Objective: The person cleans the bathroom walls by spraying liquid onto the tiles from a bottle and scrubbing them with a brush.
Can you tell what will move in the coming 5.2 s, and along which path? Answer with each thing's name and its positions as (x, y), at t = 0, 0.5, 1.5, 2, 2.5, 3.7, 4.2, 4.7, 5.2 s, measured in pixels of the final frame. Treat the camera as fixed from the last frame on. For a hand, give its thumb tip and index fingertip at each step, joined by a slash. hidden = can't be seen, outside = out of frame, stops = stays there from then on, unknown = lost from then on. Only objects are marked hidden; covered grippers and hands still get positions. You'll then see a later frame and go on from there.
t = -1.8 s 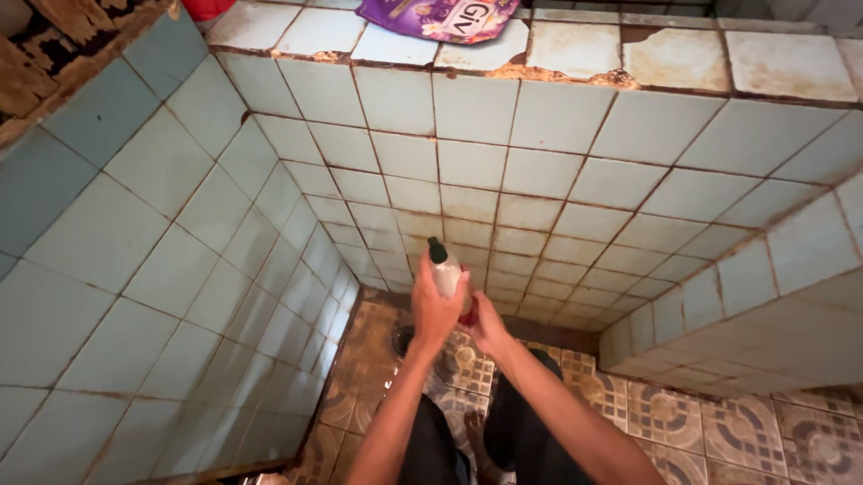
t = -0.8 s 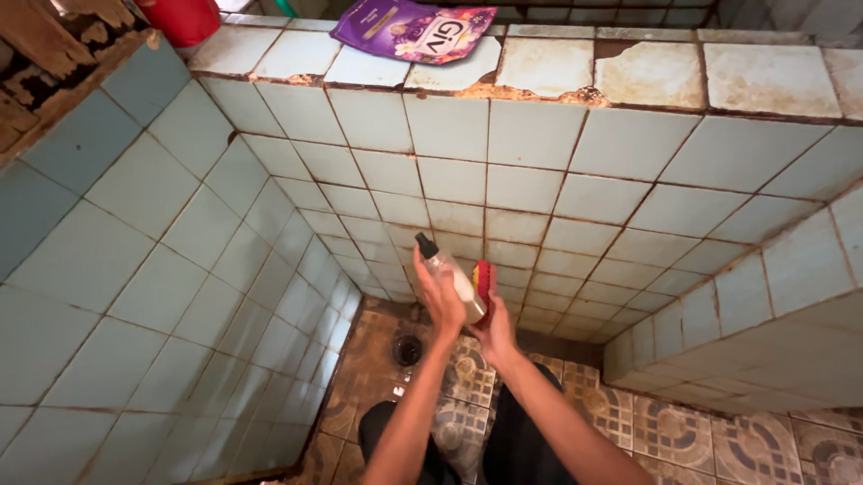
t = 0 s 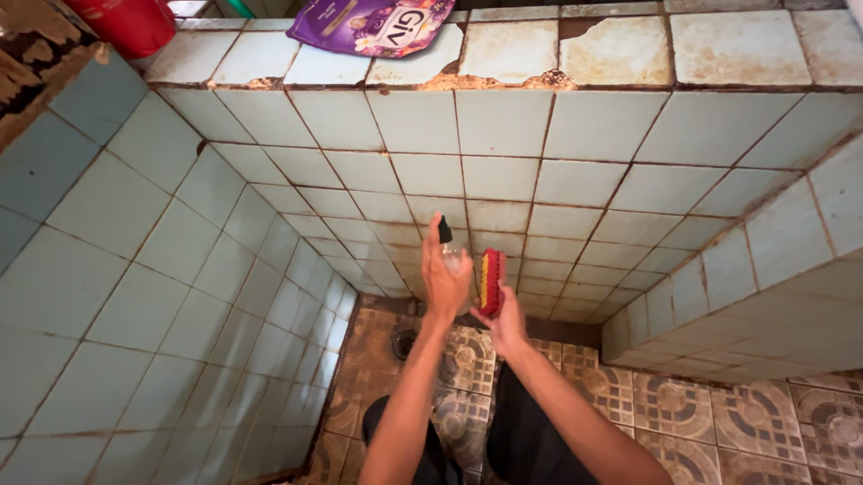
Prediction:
clear spray bottle with black nozzle: (453, 264) (455, 267) (496, 273) (487, 258) (468, 260) (399, 262) (399, 260) (404, 249) (413, 245)
red scrub brush: (492, 282) (498, 281) (529, 278) (510, 203) (495, 240) (447, 175) (459, 203) (438, 226) (505, 203)
left hand: (463, 252)/(435, 215) (466, 252)/(446, 215) (511, 257)/(503, 219) (500, 242)/(487, 214) (485, 252)/(465, 234) (416, 237)/(393, 234) (414, 234)/(393, 230) (420, 226)/(400, 222) (429, 222)/(410, 221)
right hand: (502, 286)/(488, 282) (510, 284)/(497, 283) (536, 281)/(527, 273) (530, 221)/(522, 200) (512, 258)/(492, 240) (470, 201)/(462, 175) (480, 225)/(466, 198) (457, 237)/(436, 220) (523, 224)/(515, 194)

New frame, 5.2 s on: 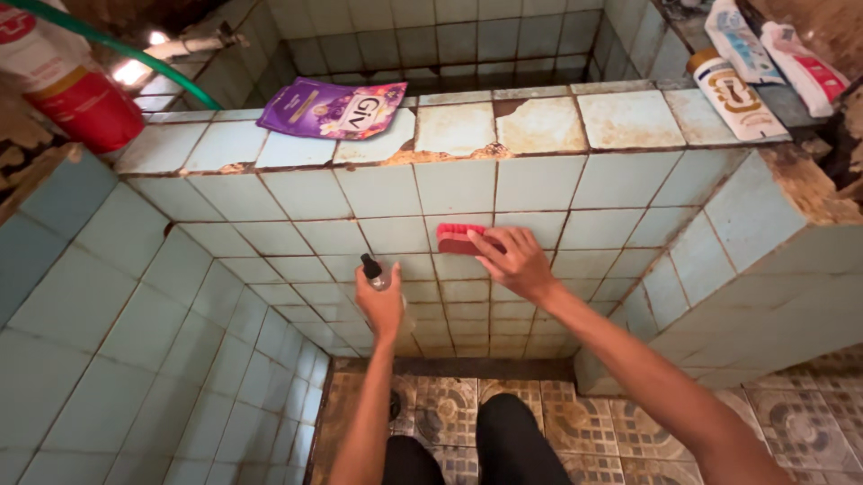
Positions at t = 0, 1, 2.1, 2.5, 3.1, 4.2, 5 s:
clear spray bottle with black nozzle: (383, 288) (378, 317) (315, 365) outside outside outside (330, 481)
red scrub brush: (462, 238) (454, 238) (426, 247) (299, 334) outside (330, 418) (379, 324)
dark green bucket: hidden hidden outside outside outside outside (336, 425)
left hand: (396, 265)/(377, 265) (386, 289)/(368, 289) (319, 341)/(297, 343) outside outside outside (308, 439)/(283, 443)
right hand: (481, 256)/(470, 230) (471, 255)/(461, 232) (444, 265)/(431, 240) (309, 343)/(306, 320) outside (321, 433)/(332, 435) (380, 342)/(387, 336)

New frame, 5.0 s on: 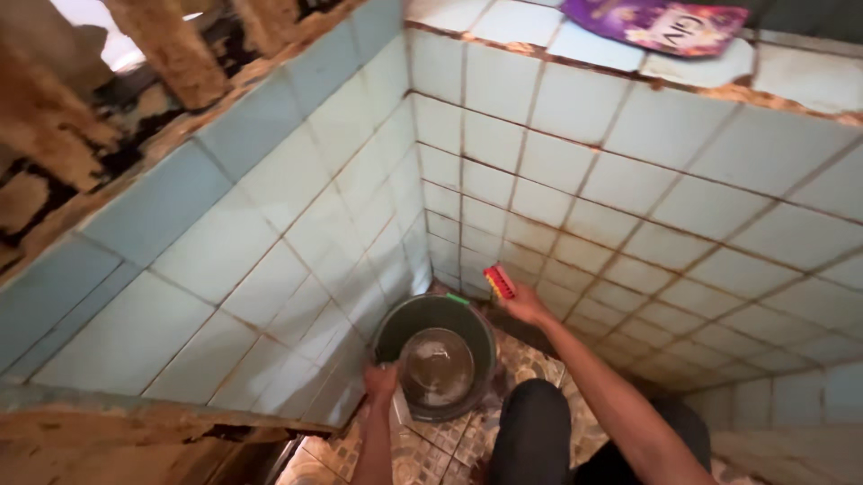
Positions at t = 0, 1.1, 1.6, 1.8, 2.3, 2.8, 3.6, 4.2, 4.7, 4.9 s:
clear spray bottle with black nozzle: (398, 401) hidden (852, 39) stops
red scrub brush: (500, 283) (590, 315) (488, 310) (448, 327) (431, 368) (424, 370) (412, 373) (538, 274) (549, 238) (550, 249)
right hand: (497, 300)/(502, 297) (583, 331)/(592, 317) (487, 323)/(493, 314) (455, 342)/(459, 327) (426, 374)/(429, 358) (416, 397)/(418, 386) (415, 377)/(414, 370) (555, 294)/(557, 264) (578, 240)/(558, 247) (569, 248)/(552, 254)

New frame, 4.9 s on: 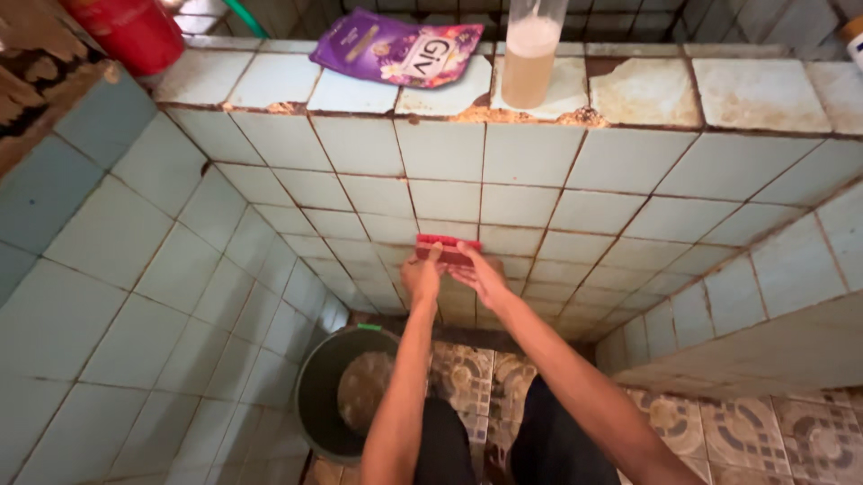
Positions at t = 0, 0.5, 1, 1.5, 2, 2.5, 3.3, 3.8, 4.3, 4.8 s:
red scrub brush: (446, 251) (445, 191) (438, 257) (433, 222) (417, 218) (415, 254) (409, 245) (402, 218) (412, 218) (352, 217)
left hand: (436, 243)/(431, 249) (427, 190)/(411, 198) (426, 253)/(416, 259) (419, 208)/(419, 219) (399, 213)/(392, 220) (402, 247)/(397, 257) (395, 234)/(399, 245) (407, 211)/(379, 213) (436, 221)/(403, 206) (370, 207)/(336, 205)
right hand: (462, 245)/(453, 253) (463, 194)/(454, 199) (451, 257)/(448, 261) (447, 213)/(446, 217) (430, 216)/(428, 219) (423, 251)/(425, 257) (417, 239)/(424, 244) (467, 225)/(477, 212) (521, 189)/(569, 159) (518, 190)/(566, 159)

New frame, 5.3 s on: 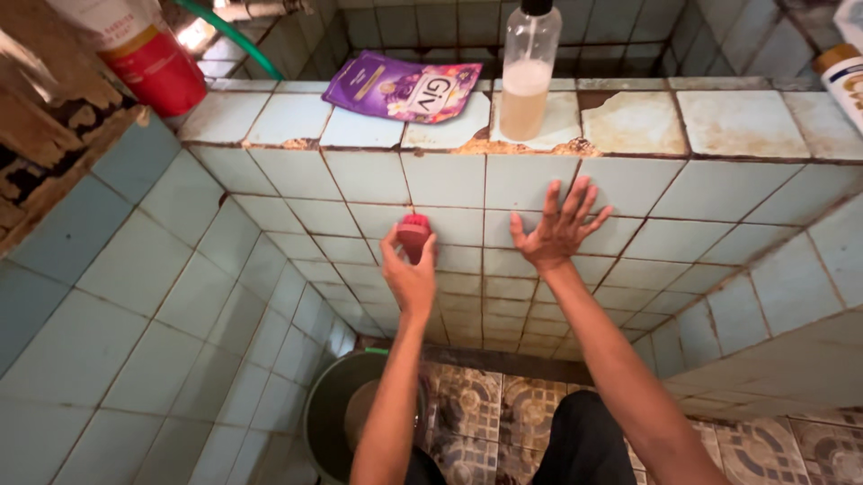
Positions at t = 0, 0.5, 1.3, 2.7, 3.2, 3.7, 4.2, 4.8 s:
red scrub brush: (413, 236) (414, 234) (471, 238) (429, 238) (328, 244) (427, 256) (429, 260) (378, 257)
left hand: (435, 237)/(400, 225) (434, 236)/(398, 221) (478, 243)/(451, 223) (436, 241)/(413, 223) (343, 238)/(312, 235) (440, 258)/(414, 244) (444, 260)/(416, 251) (403, 250)/(377, 244)

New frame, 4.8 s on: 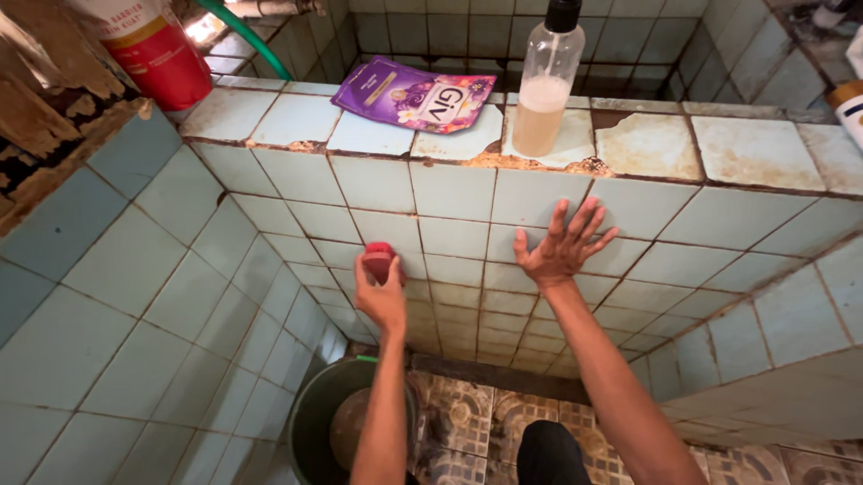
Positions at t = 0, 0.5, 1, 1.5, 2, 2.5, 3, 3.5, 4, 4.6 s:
clear spray bottle with black nozzle: (546, 86) (546, 86) (546, 86) (546, 86) (546, 86) (546, 86) (546, 86) (546, 86) (535, 95) (484, 305)
red scrub brush: (379, 263) (442, 261) (451, 248) (337, 227) (487, 254) (365, 236) (472, 295) (395, 316) (375, 339) (364, 347)
left hand: (404, 256)/(379, 250) (454, 265)/(432, 247) (464, 251)/(445, 234) (358, 220)/(324, 211) (493, 262)/(474, 233) (384, 231)/(352, 221) (491, 302)/(471, 276) (414, 316)/(384, 297) (392, 333)/(362, 318) (378, 340)/(347, 327)
right hand: (522, 227)/(566, 200) (520, 226)/(563, 200) (519, 226)/(563, 199) (520, 222)/(563, 196) (518, 225)/(562, 198) (514, 226)/(557, 200) (517, 226)/(558, 202) (525, 180)/(597, 136) (501, 91)/(562, 53) (468, 304)/(492, 245)

